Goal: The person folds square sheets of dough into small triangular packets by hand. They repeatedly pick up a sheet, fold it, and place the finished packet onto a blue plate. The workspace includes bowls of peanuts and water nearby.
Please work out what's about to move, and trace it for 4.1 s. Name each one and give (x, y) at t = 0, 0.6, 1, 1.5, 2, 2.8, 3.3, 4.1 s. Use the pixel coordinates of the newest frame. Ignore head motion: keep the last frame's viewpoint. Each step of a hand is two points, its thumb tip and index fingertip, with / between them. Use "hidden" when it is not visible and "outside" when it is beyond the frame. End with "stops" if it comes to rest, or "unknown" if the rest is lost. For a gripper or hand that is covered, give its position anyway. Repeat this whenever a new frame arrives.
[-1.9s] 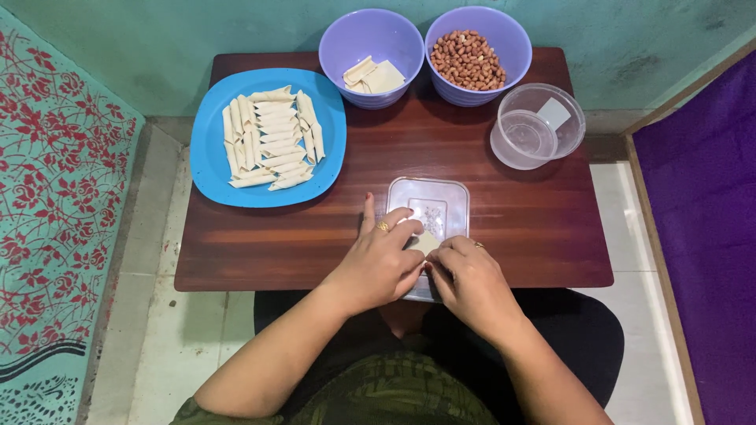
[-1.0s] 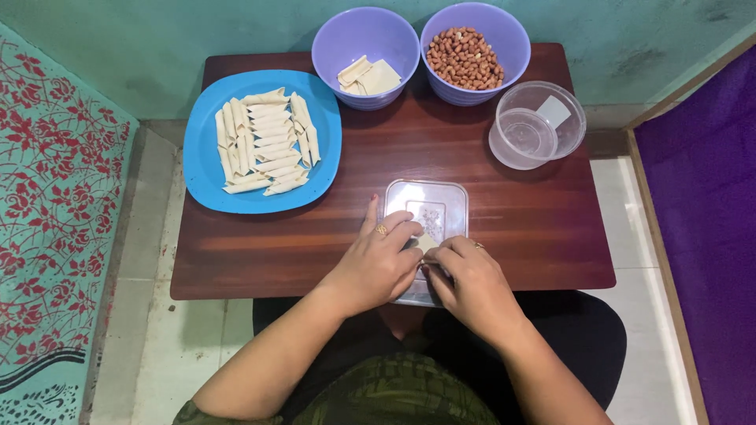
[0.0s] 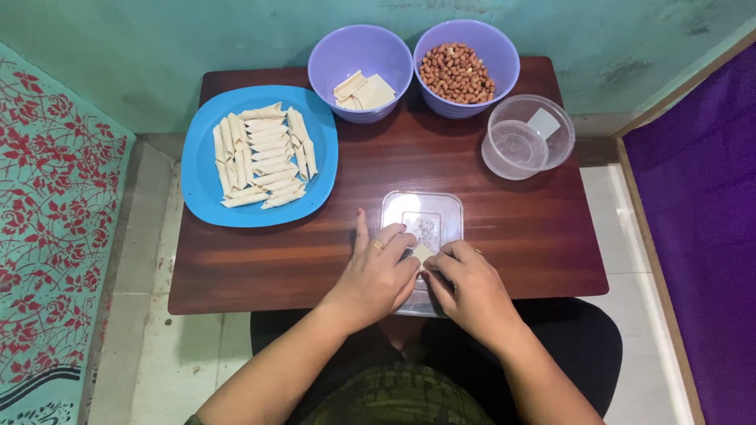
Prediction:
right hand: (431, 276)/(426, 267) (526, 151)/(526, 169) (526, 138)/(510, 148) (452, 300)/(424, 262) (447, 299)/(423, 260) (465, 305)/(437, 264) (506, 145)/(526, 139) (444, 305)/(428, 264)

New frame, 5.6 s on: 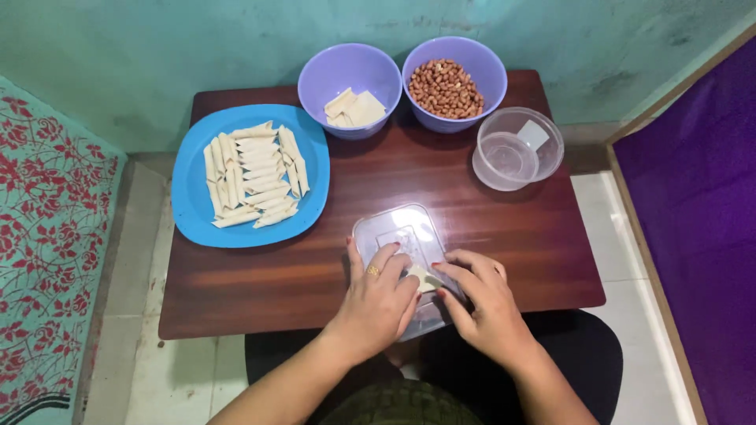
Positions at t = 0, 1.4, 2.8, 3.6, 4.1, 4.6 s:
small square dough sheet: (422, 280) (415, 272) (416, 272) (420, 269) (420, 267) (423, 262)
left hand: (416, 293)/(407, 289) (411, 287)/(402, 289) (412, 276)/(410, 269) (411, 273)/(405, 270) (415, 274)/(412, 270) (412, 270)/(406, 263)
right hand: (441, 292)/(438, 267) (432, 285)/(411, 257) (423, 278)/(422, 270) (430, 281)/(424, 254) (426, 275)/(423, 265) (434, 275)/(428, 246)

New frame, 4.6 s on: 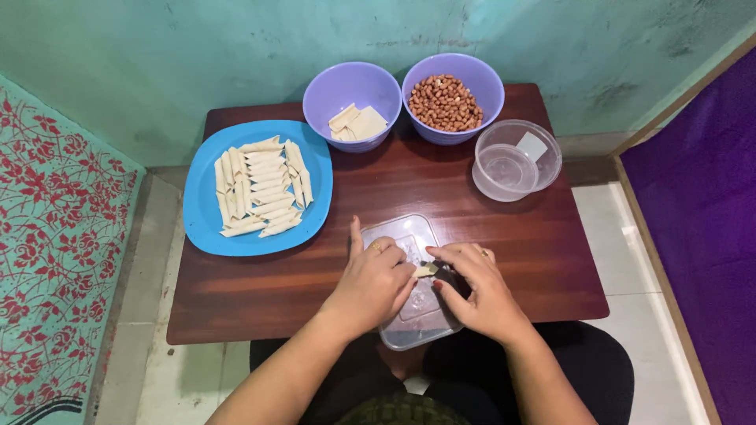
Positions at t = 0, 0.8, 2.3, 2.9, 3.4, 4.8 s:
right hand: (435, 284)/(429, 255) (425, 290)/(428, 289) (426, 284)/(420, 278) (428, 284)/(426, 273) (430, 280)/(425, 266) (440, 275)/(430, 262)

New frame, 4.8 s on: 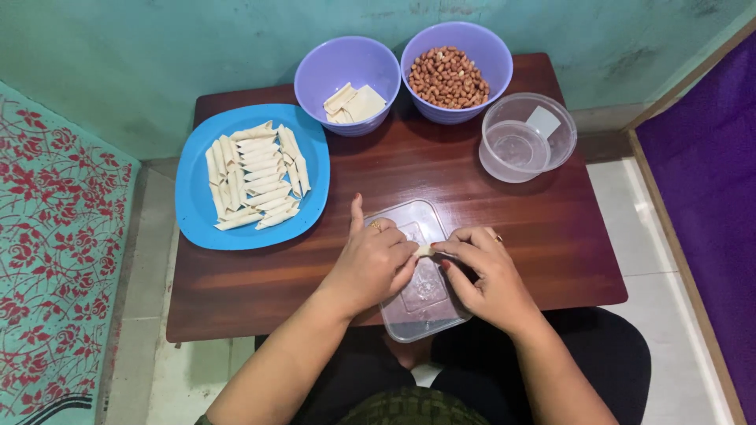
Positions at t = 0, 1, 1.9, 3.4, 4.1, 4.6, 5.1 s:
small square dough sheet: (424, 250) (427, 263) (422, 188) (418, 215) (429, 216) stops
left hand: (416, 257)/(415, 249) (418, 270)/(415, 264) (415, 196)/(416, 189) (422, 209)/(431, 209) (431, 219)/(435, 214) (428, 222)/(432, 211) (424, 218)/(430, 216)
right hand: (446, 264)/(435, 251) (444, 266)/(438, 255) (434, 198)/(424, 172) (425, 214)/(425, 205) (432, 208)/(430, 209) (431, 203)/(430, 210) (427, 215)/(430, 208)

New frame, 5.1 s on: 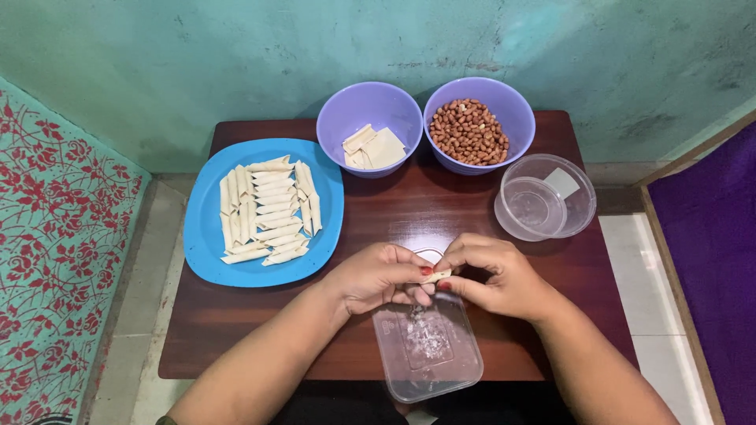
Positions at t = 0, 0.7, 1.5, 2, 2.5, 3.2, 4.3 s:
small square dough sheet: (435, 276) (434, 266) (426, 266) (430, 263) (431, 261) (432, 258) (436, 265)
left hand: (431, 276)/(437, 273) (432, 272)/(437, 271) (436, 281)/(433, 258) (438, 275)/(439, 259) (437, 271)/(439, 254) (433, 270)/(436, 257) (436, 274)/(438, 271)
right hand: (436, 282)/(439, 274) (444, 269)/(435, 258) (441, 268)/(440, 263) (443, 264)/(443, 259) (441, 264)/(437, 258) (439, 265)/(436, 255) (436, 270)/(433, 260)

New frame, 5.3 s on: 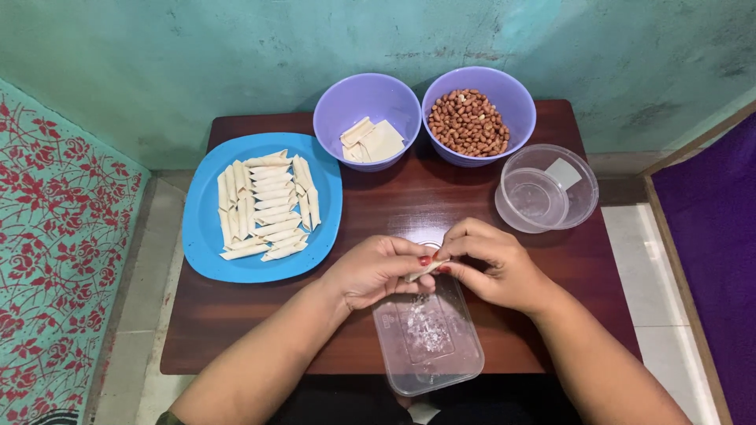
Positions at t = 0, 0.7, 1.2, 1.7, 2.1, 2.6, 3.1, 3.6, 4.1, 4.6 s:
small square dough sheet: (426, 269) (435, 259) (435, 253) (424, 263) (424, 263) (430, 258) (428, 249) (436, 259) (429, 266) (437, 258)
left hand: (430, 264)/(439, 257) (425, 266)/(437, 250) (424, 266)/(437, 248) (426, 269)/(439, 254) (423, 269)/(437, 255) (425, 270)/(432, 253) (429, 264)/(428, 238) (431, 267)/(433, 242) stops
right hand: (438, 264)/(438, 260) (568, 180)/(592, 160) (559, 181)/(525, 184) (489, 279)/(430, 252) (490, 283)/(429, 256) (471, 268)/(447, 240) (445, 253)/(440, 217) (438, 264)/(433, 235) (432, 268)/(429, 259) (439, 261)/(432, 252)

